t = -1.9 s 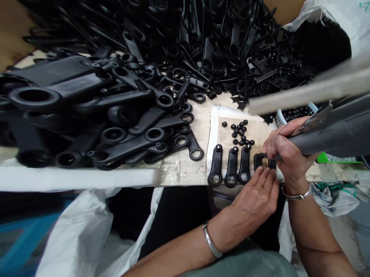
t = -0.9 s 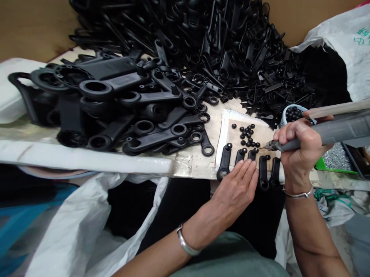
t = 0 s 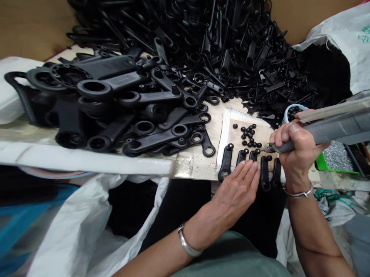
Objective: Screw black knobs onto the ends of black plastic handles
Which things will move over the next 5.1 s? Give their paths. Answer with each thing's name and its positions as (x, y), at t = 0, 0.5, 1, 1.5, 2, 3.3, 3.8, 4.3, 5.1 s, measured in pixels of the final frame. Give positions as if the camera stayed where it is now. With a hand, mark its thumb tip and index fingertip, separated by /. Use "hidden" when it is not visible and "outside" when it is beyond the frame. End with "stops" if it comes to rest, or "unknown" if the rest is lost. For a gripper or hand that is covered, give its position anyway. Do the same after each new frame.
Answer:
grey electric screwdriver: (327, 132) (315, 129) (324, 132) (330, 148) (319, 145) hidden hidden hidden (330, 146)
left hand: (249, 183)/(259, 169) (249, 188)/(259, 172) (251, 184)/(259, 170) (252, 190)/(260, 177) (252, 191)/(261, 176) unknown
right hand: (287, 122)/(293, 142) (277, 125)/(286, 132) (271, 133)/(283, 123) (291, 140)/(306, 128) (276, 139)/(290, 127) unknown

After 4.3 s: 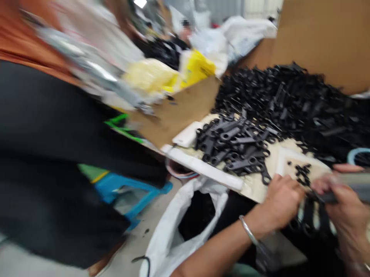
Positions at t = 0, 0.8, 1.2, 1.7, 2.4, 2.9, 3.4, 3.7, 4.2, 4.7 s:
grey electric screwdriver: hidden outside outside outside (363, 179) (360, 174) outside outside (359, 175) (344, 167)
left hand: (298, 197)/(297, 199) (305, 215)/(303, 206) (304, 229)/(303, 216) (304, 227)/(303, 215) (302, 234)/(303, 216) (305, 234)/(302, 215) (304, 232)/(302, 215) (273, 211)/(288, 201) (277, 216)/(289, 207) (276, 216)/(289, 206)

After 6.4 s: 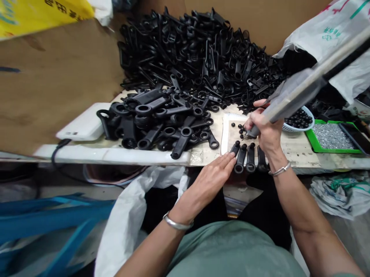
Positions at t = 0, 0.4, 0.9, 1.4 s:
grey electric screwdriver: (286, 104) (347, 122) (369, 164) (364, 164)
left hand: (225, 168)/(237, 159) (232, 164)/(238, 152) (262, 151)/(267, 137) (275, 149)/(273, 144)
right hand: (247, 112)/(254, 105) (322, 113)/(328, 111) (354, 156)/outside (343, 162)/(366, 158)

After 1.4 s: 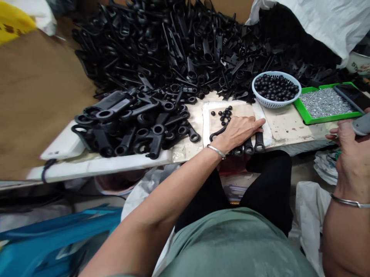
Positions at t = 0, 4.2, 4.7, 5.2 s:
grey electric screwdriver: (362, 125) outside stops
bunch of black handles with knobs: (244, 144) hidden hidden (184, 163)
white woven sack with green print: (309, 215) hidden (268, 163) (278, 172)

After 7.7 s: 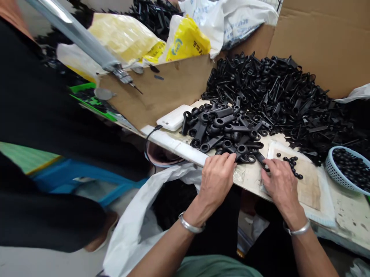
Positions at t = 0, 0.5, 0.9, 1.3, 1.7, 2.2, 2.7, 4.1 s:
black plastic handle: (262, 161) (284, 182) (311, 203) (306, 195) stops
black plastic handle: (240, 158) (258, 171) (275, 181) (280, 184) (290, 195) (290, 189) (297, 193) (297, 193)
black plastic handle: hidden (269, 164) (269, 164) (269, 164) (269, 164) (269, 164) (273, 167) (288, 187)
left hand: (234, 163)/(236, 155) (252, 178)/(257, 172) (269, 187)/(267, 171) (286, 189)/(268, 165) (283, 197)/(279, 186) (289, 212)/(295, 202) (274, 168)/(276, 169) (279, 197)/(280, 185)
right hand: (266, 169)/(264, 163) (290, 187)/(289, 182) (311, 216)/(314, 211) (300, 209)/(303, 201) (302, 203)/(299, 194) (322, 210)/(319, 203) (319, 217)/(317, 209) (330, 216)/(327, 209)

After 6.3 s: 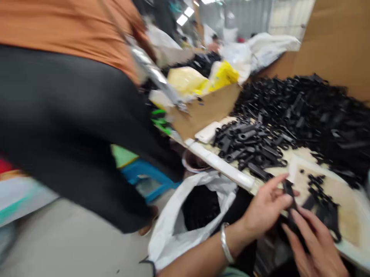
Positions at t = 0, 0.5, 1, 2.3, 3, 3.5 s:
black plastic handle: (290, 200) (293, 207) (299, 192) (295, 197) stops
black plastic handle: hidden (264, 173) (264, 173) (275, 164) (302, 195) outside
black plastic handle: hidden hidden hidden hidden (293, 203) (291, 223)
left hand: (302, 204)/(291, 177) (301, 204)/(290, 183) (296, 192)/(304, 182) (271, 169)/(278, 159) (304, 191)/(294, 171) (300, 198)/(290, 189)

